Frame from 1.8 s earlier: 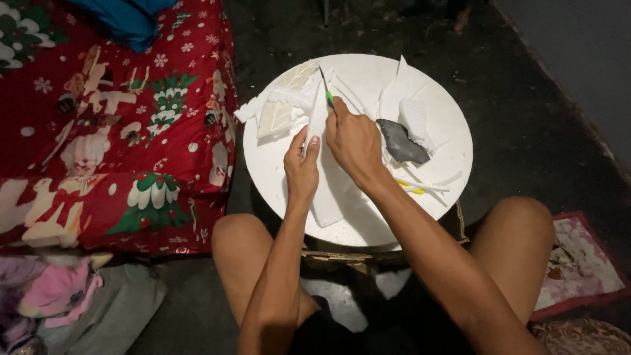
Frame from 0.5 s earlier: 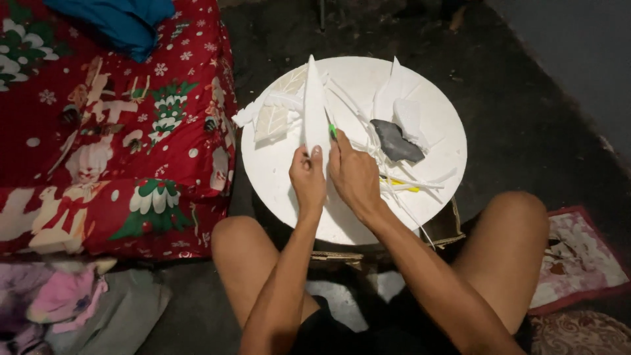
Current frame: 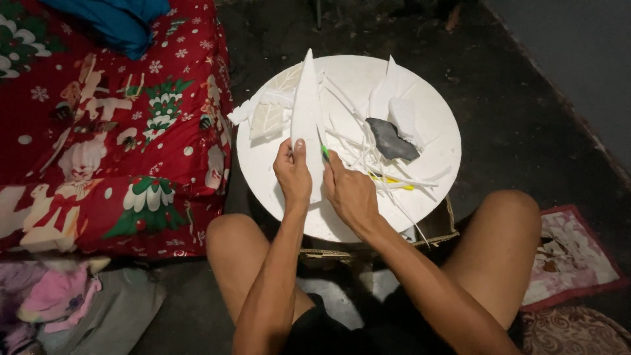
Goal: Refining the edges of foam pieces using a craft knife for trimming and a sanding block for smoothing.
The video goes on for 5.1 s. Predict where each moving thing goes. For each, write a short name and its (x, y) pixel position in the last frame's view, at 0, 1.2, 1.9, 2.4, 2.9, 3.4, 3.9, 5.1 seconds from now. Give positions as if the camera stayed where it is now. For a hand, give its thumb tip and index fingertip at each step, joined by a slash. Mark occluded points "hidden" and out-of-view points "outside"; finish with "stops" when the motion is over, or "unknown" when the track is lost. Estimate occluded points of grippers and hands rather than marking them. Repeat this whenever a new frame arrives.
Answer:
long curved white foam piece: (307, 126) (344, 146) (340, 148) (323, 142) (325, 143) (329, 144) (340, 148) (314, 142)
green craft knife: (324, 151) (388, 91) (376, 69) (347, 68) (335, 75) (343, 93) (359, 75) (415, 115)
left hand: (298, 142)/(303, 140) (327, 150)/(335, 153) (322, 157)/(319, 141) (310, 150)/(303, 128) (310, 151)/(302, 131) (312, 153)/(304, 132) (325, 157)/(318, 134) (281, 150)/(279, 160)
right hand: (329, 168)/(331, 152) (369, 98)/(378, 92) (364, 83)/(365, 84) (351, 81)/(350, 65) (338, 91)/(338, 72) (344, 109)/(346, 93) (360, 82)/(356, 82) (404, 121)/(409, 116)

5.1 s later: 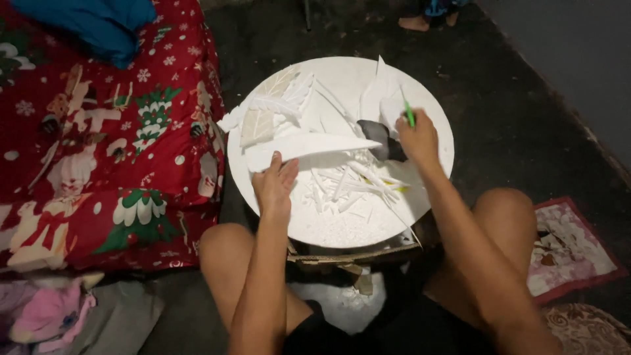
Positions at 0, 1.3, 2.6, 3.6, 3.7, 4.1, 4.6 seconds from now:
green craft knife: (409, 114) (353, 159) (331, 162) (329, 156) (328, 156) (327, 153) (323, 181)
dark gray sanding block: (381, 140) (331, 162) (309, 163) (306, 154) (309, 155) (304, 161) (304, 160)
left hand: (274, 154)/(273, 164) (301, 150)/(325, 146) (305, 160)/(311, 151) (297, 156)/(306, 145) (296, 160)/(302, 152) (291, 161)/(298, 151) (285, 163)/(290, 156)
right hand: (398, 121)/(403, 116) (354, 168)/(347, 157) (328, 179)/(318, 162) (319, 155)/(329, 173) (326, 162)/(330, 178) (331, 160)/(321, 144) (319, 200)/(301, 173)

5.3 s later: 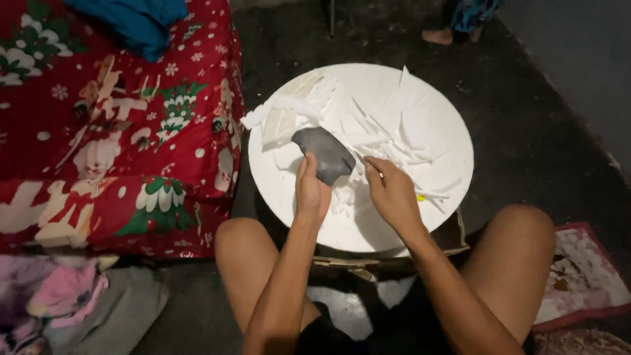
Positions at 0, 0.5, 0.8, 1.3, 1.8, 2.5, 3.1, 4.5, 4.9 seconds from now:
long curved white foam piece: (339, 141) (339, 141) (339, 141) (339, 141) (339, 141) (335, 145) (338, 140) (297, 135) (287, 150)
green craft knife: (379, 173) (352, 155) (365, 151) (343, 163) (344, 183) (451, 135) (378, 189) (387, 146) (349, 153)
dark gray sanding block: (324, 153) (324, 151) (329, 153) (321, 161) (319, 160) (410, 142) (421, 136) stops
bunch of thin white foam strips: (394, 154) (394, 154) (394, 154) (394, 154) (394, 154) (394, 154) (416, 157) (409, 165) (409, 165)
left hand: (306, 153)/(313, 142) (312, 157)/(321, 143) (321, 154)/(329, 141) (309, 160)/(309, 154) (298, 164)/(305, 156) (311, 159)/(313, 144) (312, 150)/(314, 140) (323, 152)/(313, 145) (321, 155)/(312, 153)
right hand: (371, 169)/(364, 164) (338, 153)/(350, 169) (351, 145)/(360, 162) (338, 180)/(325, 155) (339, 200)/(324, 184) (426, 139)/(442, 130) (374, 196)/(368, 181) (386, 159)/(384, 129) (348, 165)/(352, 155)

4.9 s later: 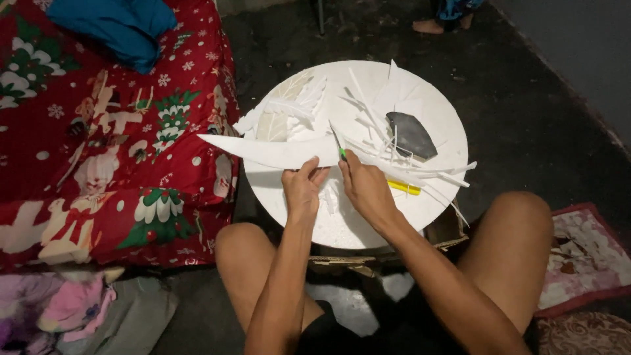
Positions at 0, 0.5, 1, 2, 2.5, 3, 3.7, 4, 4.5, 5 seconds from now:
long curved white foam piece: (276, 153) (272, 154) (279, 154) (330, 144) (319, 163) (352, 174) (325, 155) (313, 151) (306, 155) (306, 153)
green craft knife: (342, 153) (338, 148) (344, 169) (380, 171) (377, 170) (419, 124) (384, 141) (303, 137) (297, 136) (297, 131)
left hand: (315, 156)/(307, 154) (317, 156)/(310, 155) (320, 154)/(314, 156) (340, 165)/(337, 163) (293, 148)/(319, 142) (306, 145)/(348, 156) (296, 154)/(292, 149) (301, 157)/(296, 151) stops
right hand: (341, 165)/(345, 154) (338, 160)/(345, 160) (342, 181)/(351, 177) (362, 181)/(371, 174) (373, 178)/(368, 181) (406, 127)/(408, 135) (378, 154)/(383, 130) (323, 163)/(310, 132) (324, 158)/(304, 130) (317, 151)/(306, 128)

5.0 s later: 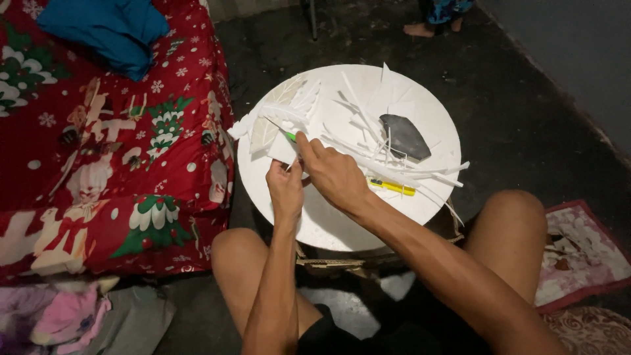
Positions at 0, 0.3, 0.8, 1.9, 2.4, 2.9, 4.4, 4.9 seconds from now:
long curved white foam piece: (301, 158) (298, 157) (298, 156) (292, 166) (301, 168) (304, 174) (298, 169) (294, 158)
green craft knife: (291, 136) (293, 140) (293, 140) (289, 152) (304, 158) (309, 163) (319, 176) (319, 168)
left hand: (299, 164)/(295, 154) (296, 163)/(293, 156) (296, 162)/(294, 157) (275, 158)/(279, 161) (284, 158)/(289, 163) (286, 160)/(293, 167) (290, 159)/(287, 162) (299, 166)/(299, 168)
right hand: (312, 156)/(301, 133) (317, 161)/(304, 138) (311, 167)/(304, 138) (315, 174)/(300, 148) (323, 182)/(315, 156) (328, 188)/(320, 164) (332, 198)/(328, 176) (332, 190)/(328, 168)

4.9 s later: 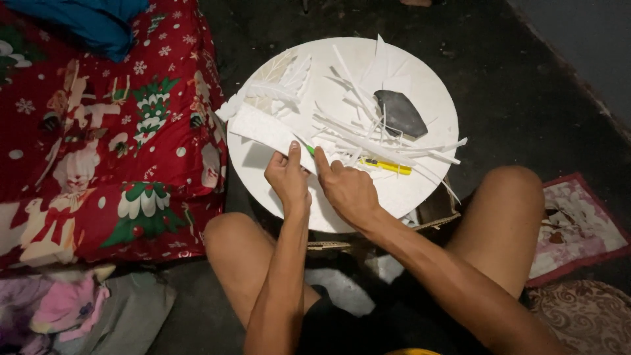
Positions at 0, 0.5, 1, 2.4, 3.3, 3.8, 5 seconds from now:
long curved white foam piece: (286, 141) (286, 140) (280, 138) (278, 137) (272, 128) (260, 127) (326, 161)
green craft knife: (312, 151) (317, 158) (321, 163) (336, 174) (342, 172) (369, 184) (374, 116)
left hand: (292, 150)/(292, 151) (291, 149)/(290, 148) (290, 146)/(287, 145) (301, 149)/(292, 148) (313, 149)/(313, 151) (300, 145)/(298, 146) (306, 147)/(300, 140)
right hand: (326, 173)/(321, 150) (329, 181)/(326, 160) (334, 186)/(331, 162) (348, 197)/(344, 173) (353, 196)/(349, 173) (375, 200)/(378, 194) (369, 126)/(371, 131)

